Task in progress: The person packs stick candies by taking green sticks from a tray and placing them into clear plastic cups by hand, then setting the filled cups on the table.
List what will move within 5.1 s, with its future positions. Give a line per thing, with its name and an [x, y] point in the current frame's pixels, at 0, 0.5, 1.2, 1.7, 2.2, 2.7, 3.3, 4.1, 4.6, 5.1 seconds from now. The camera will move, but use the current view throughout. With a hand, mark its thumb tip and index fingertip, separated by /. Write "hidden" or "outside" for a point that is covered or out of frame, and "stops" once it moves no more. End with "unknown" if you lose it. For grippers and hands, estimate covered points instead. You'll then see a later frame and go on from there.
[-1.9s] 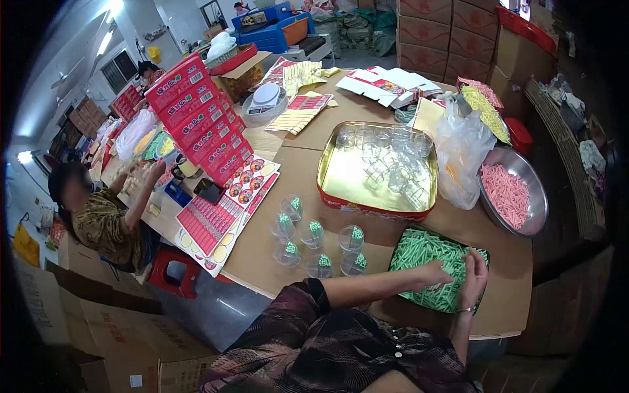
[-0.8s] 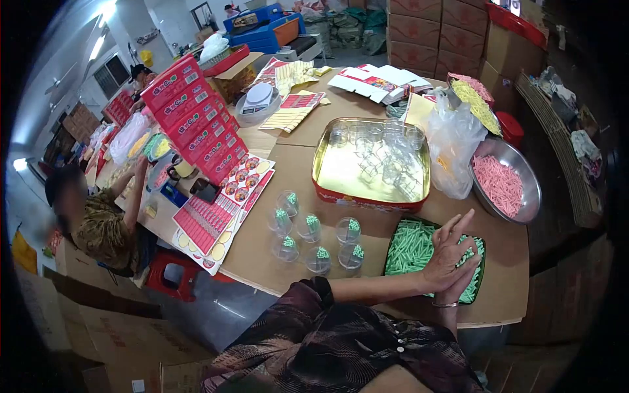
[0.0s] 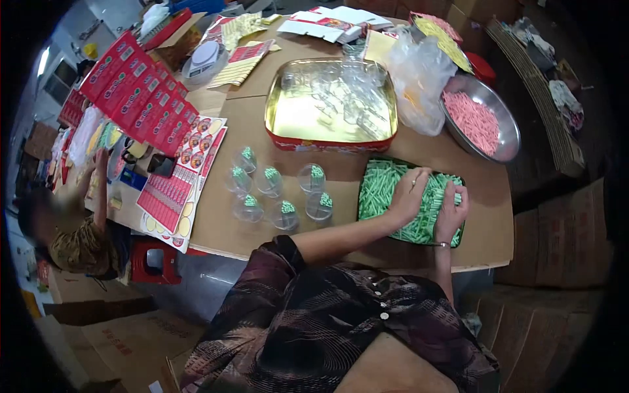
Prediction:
clear plastic cup: hidden hidden [333, 95] [373, 137] [412, 174] [403, 167] [402, 170] [404, 173] [412, 176] [416, 176]
bunch of green candy sticks: [455, 197] [432, 191] [437, 214] [437, 197] [436, 177] [429, 177] [428, 179] [427, 180] [420, 183] [422, 184]
left hand: [427, 178]/[428, 172] [434, 187]/[428, 182] [332, 91]/[318, 103] [378, 156]/[368, 118] [411, 191]/[410, 150] [405, 184]/[400, 145] [403, 187]/[400, 148] [400, 191]/[403, 152] [411, 191]/[414, 152] [415, 193]/[414, 155]
right hand: [450, 187]/[447, 194] [441, 178]/[434, 182] [430, 203]/[432, 212] [436, 185]/[436, 191] [431, 162]/[434, 172] [416, 164]/[425, 174] [414, 169]/[424, 176] [416, 176]/[421, 174] [422, 170]/[423, 161] [470, 177]/[471, 165]

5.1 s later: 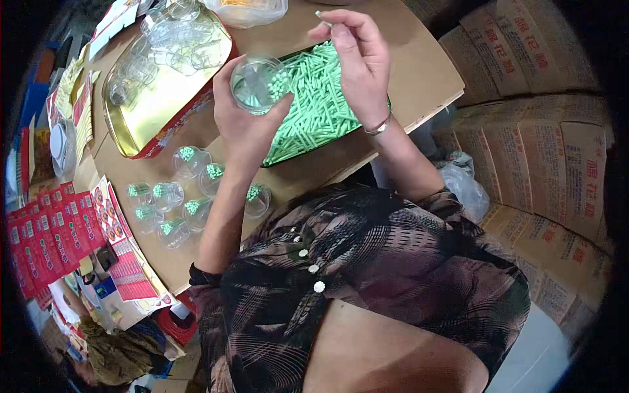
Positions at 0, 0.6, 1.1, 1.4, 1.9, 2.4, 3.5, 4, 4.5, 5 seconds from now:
clear plastic cup: [259, 84] [253, 84] [251, 88] [230, 91] [204, 112] [197, 160] [202, 276] [213, 252] [174, 258] [187, 187]
bunch of green candy sticks: [276, 85] [269, 89] [263, 80] [245, 94] [220, 110] [212, 155] [206, 272] [217, 247] [185, 255] [203, 186]
single green candy stick: hidden hidden hidden hidden hidden hidden [223, 193] [253, 148] [286, 104] [201, 168]
left hand: [283, 98]/[244, 61] [280, 96]/[237, 60] [277, 96]/[233, 59] [267, 104]/[221, 71] [234, 118]/[185, 88] [233, 155]/[179, 130] [217, 210]/[218, 197] [243, 242]/[205, 252] [202, 227]/[156, 245] [224, 161]/[160, 158]
right hand: [333, 32]/[323, 15] [291, 79]/[284, 72] [270, 77]/[262, 57] [313, 81]/[308, 68] [317, 106]/[316, 95] [316, 99]/[315, 95] [239, 184]/[230, 186] [295, 120]/[301, 120] [284, 109]/[273, 107] [229, 157]/[208, 154]

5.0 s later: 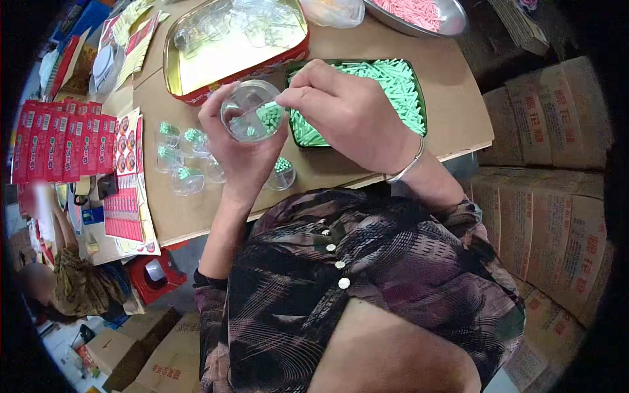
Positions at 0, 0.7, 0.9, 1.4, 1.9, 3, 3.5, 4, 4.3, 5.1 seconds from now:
clear plastic cup: [253, 112] [159, 210] [168, 208] [256, 118] [292, 98] [291, 93] [138, 106] [156, 121] stops
bunch of green candy sticks: [268, 117] [161, 207] [170, 205] [265, 122] [305, 99] [299, 100] [138, 103] [157, 116] stops
left hand: [282, 116]/[231, 86] [170, 198]/[146, 208] [178, 204]/[156, 209] [272, 126]/[231, 100] [308, 112]/[278, 76] [315, 109]/[282, 72] [149, 100]/[123, 105] [312, 117]/[311, 89] [350, 118]/[330, 95] [341, 113]/[338, 99]
right hand: [296, 106]/[281, 95] [391, 96]/[389, 88] [367, 97]/[364, 91] [350, 108]/[351, 105] [335, 97]/[327, 88] [314, 107]/[306, 74] [378, 79]/[382, 61] [416, 98]/[416, 92] [395, 97]/[404, 88] [354, 79]/[349, 78]

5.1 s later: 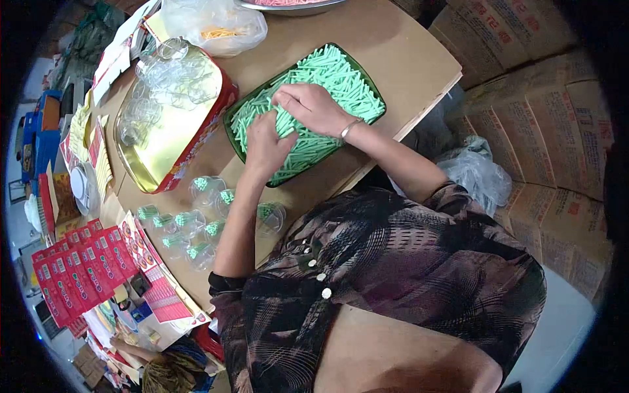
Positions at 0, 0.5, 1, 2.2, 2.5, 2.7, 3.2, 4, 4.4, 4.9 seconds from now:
clear plastic cup: hidden hidden hidden hidden hidden hidden hidden [125, 164] [232, 295] [236, 279]
bunch of green candy sticks: [284, 120] [290, 110] [307, 93] [295, 111] [293, 112] [306, 109] [303, 132] hidden hidden hidden
left hand: [291, 135]/[282, 123] [304, 129]/[285, 106] [297, 113]/[282, 107] [271, 104]/[283, 111] [276, 107]/[287, 114] [278, 108]/[291, 110] [175, 119]/[163, 119] [114, 179]/[115, 172] [223, 301]/[216, 291] [239, 272]/[218, 278]
right hand: [280, 102]/[278, 100] [276, 108]/[286, 110] [291, 90]/[297, 96] [277, 108]/[285, 109] [283, 109]/[289, 113] [287, 107]/[293, 111] [287, 137]/[299, 138] [302, 192]/[310, 188] [300, 201]/[310, 198] [295, 201]/[305, 200]

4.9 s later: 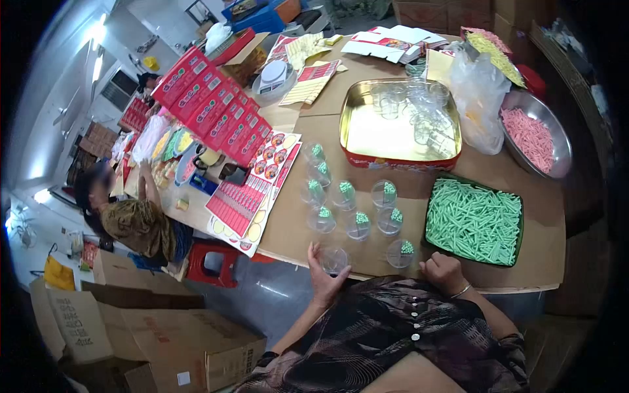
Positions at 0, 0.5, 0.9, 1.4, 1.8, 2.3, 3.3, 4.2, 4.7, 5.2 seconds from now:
clear plastic cup: [333, 261] [365, 226] [439, 218] [436, 206] [440, 202] [444, 192] [437, 186] [291, 216] stops
bunch of green candy sticks: hidden hidden [480, 222] [462, 213] [468, 211] [463, 187] [441, 197] [293, 212] [299, 211] [299, 211]
left hand: [342, 261]/[323, 246] [383, 238]/[362, 208] [451, 236]/[452, 197] [448, 221]/[448, 184] [455, 211]/[454, 179] [456, 204]/[454, 170] [451, 196]/[436, 158] [291, 218]/[265, 205] [427, 160]/[430, 146] [461, 227]/[451, 205]
right hand: [426, 263]/[433, 269] [423, 262]/[434, 268] [477, 211]/[485, 221] [457, 203]/[466, 211] [468, 200]/[476, 208] [460, 185]/[470, 181] [492, 219]/[492, 217] [512, 227]/[513, 224] [507, 236]/[508, 233] [513, 235]/[516, 229]

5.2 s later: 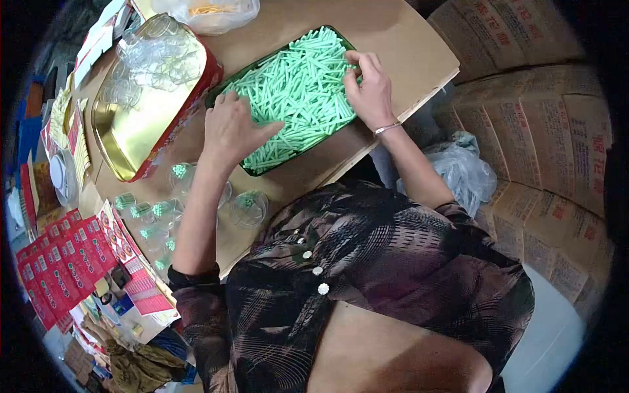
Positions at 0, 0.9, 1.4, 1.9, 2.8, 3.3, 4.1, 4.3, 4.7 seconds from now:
clear plastic cup: hidden hidden hidden hidden hidden hidden [185, 73] [183, 68] [172, 92]
bunch of green candy sticks: hidden [281, 101] [278, 99] [282, 91] [277, 79] [288, 85] [300, 126] [304, 138] [311, 161]
left hand: [273, 125]/[243, 116] [282, 115]/[276, 93] [285, 102]/[250, 61] [284, 102]/[246, 57] [266, 75]/[273, 82] [248, 76]/[265, 83] [186, 78]/[185, 57] [190, 78]/[186, 50] [189, 102]/[151, 77]
right hand: [348, 72]/[344, 63] [282, 75]/[275, 75] [277, 85]/[279, 89] [279, 82]/[284, 89] [279, 71]/[288, 80] [272, 79]/[277, 83] [300, 164]/[316, 167] [301, 168]/[316, 168] [287, 160]/[305, 165]

